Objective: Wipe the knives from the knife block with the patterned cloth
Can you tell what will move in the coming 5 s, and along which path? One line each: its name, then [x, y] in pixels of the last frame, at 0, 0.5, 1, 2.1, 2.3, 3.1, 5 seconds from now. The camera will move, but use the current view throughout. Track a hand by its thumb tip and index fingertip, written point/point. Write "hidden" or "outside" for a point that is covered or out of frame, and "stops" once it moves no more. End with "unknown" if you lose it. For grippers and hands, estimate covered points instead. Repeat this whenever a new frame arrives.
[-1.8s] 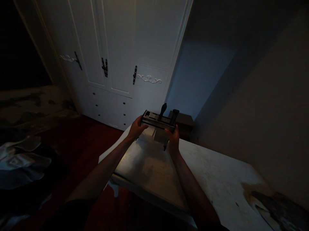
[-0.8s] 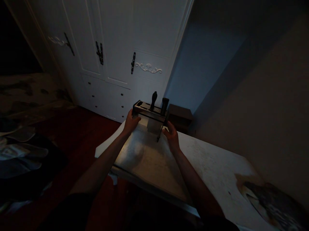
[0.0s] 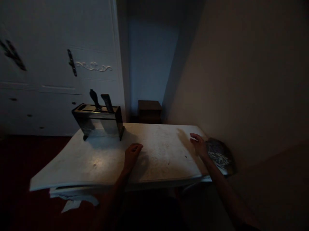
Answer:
black-handled cleaver: [111, 116] [111, 116] [111, 116] [111, 116] [111, 116] [111, 116] [99, 88]
patterned cloth: [219, 157] [195, 150] [171, 144] [151, 146] [151, 146] [151, 146] [154, 148]
left hand: [142, 145]/[143, 147] [148, 152]/[147, 152] [148, 155]/[148, 155] [127, 162]/[125, 166] [109, 170]/[114, 177] [94, 118]/[100, 121] [92, 52]/[81, 50]

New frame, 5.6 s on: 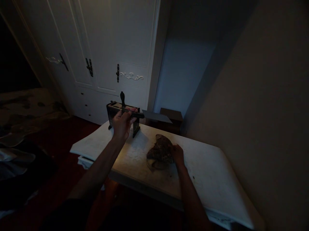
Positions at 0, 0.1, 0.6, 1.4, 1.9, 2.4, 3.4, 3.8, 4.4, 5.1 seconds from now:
black-handled cleaver: [152, 117] [154, 120] [161, 139] [169, 144] [169, 145] [161, 131] [161, 127] [164, 131] [162, 133] [161, 136]
patterned cloth: [160, 152] [160, 152] [162, 156] [167, 157] [169, 158] [170, 148] [167, 147] [168, 143] [170, 138] [177, 141]
left hand: [131, 112]/[129, 110] [133, 118]/[130, 116] [139, 143]/[137, 140] [152, 150]/[152, 149] [156, 160]/[157, 158] [157, 145]/[154, 146] [155, 141]/[152, 141] [153, 143]/[151, 142] [153, 146]/[152, 144] [152, 146]/[151, 144]
right hand: [168, 144]/[170, 150] [168, 144]/[170, 150] [175, 144]/[174, 143] [179, 144]/[174, 140] [184, 145]/[176, 141] [184, 143]/[179, 140] [174, 147]/[177, 143] [175, 147]/[180, 138] [158, 148]/[156, 138] [164, 143]/[168, 132]

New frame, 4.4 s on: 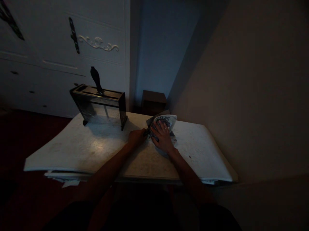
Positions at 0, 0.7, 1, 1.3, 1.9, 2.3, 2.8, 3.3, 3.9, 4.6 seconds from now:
patterned cloth: [166, 125] [172, 126] [176, 126] [175, 127] [166, 123] [164, 122] [165, 130] [165, 134] [167, 134] [170, 133]
right hand: [153, 138]/[150, 128] [158, 130]/[161, 118] [164, 128]/[170, 118] [165, 128]/[170, 119] [156, 134]/[154, 129] [153, 136]/[152, 125] [160, 130]/[164, 123] [170, 126]/[170, 123] [179, 125]/[178, 125] [176, 127]/[177, 123]

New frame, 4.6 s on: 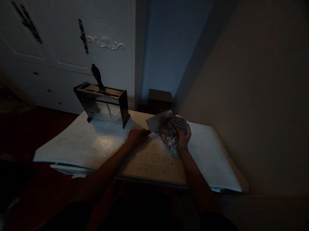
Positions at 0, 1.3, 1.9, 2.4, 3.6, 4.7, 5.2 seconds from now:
black-handled cleaver: [158, 122] [160, 127] [158, 121] [159, 123] [160, 127] hidden [162, 115]
patterned cloth: [172, 133] [177, 132] [175, 134] [173, 133] [174, 134] [165, 141] [160, 146]
right hand: [178, 127]/[179, 123] [173, 128]/[176, 120] [174, 129]/[175, 124] [176, 129]/[181, 122] [175, 125]/[178, 120] [171, 127]/[170, 125] [160, 135]/[161, 130]

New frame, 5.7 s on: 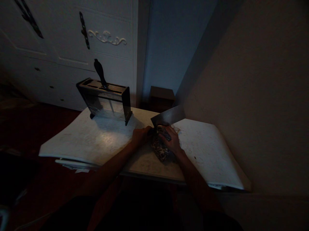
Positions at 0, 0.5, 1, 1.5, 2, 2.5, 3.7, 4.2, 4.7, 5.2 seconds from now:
patterned cloth: [162, 143] [162, 143] [162, 143] [162, 143] [161, 144] [163, 142] [165, 139] stops
right hand: [160, 134]/[160, 127] [160, 135]/[158, 127] [158, 135]/[154, 129] [160, 135]/[157, 128] [156, 135]/[153, 129] [163, 133]/[162, 128] [163, 131]/[162, 126] [155, 132]/[152, 127] [155, 127]/[157, 128] [167, 122]/[170, 123]

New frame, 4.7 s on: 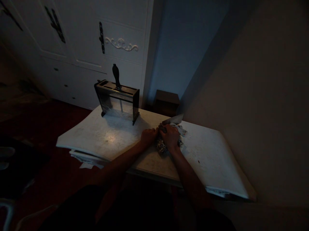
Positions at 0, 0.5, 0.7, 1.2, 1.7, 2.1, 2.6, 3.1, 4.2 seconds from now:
black-handled cleaver: [171, 121] [167, 123] [167, 120] [164, 116] [161, 111] [168, 114] [169, 114] [167, 113] [171, 117]
left hand: [156, 133]/[157, 130] [157, 134]/[157, 131] [157, 134]/[154, 132] [159, 127]/[157, 131] [150, 120]/[154, 129] [152, 122]/[156, 135] [154, 123]/[156, 136] [154, 122]/[156, 134] [158, 130]/[158, 132]
right hand: [161, 128]/[162, 129] [172, 124]/[175, 125] [177, 124]/[180, 125] [180, 124]/[181, 124] [169, 127]/[170, 125] [159, 133]/[160, 127] [160, 135]/[158, 128] [163, 133]/[162, 126] [160, 134]/[157, 128]

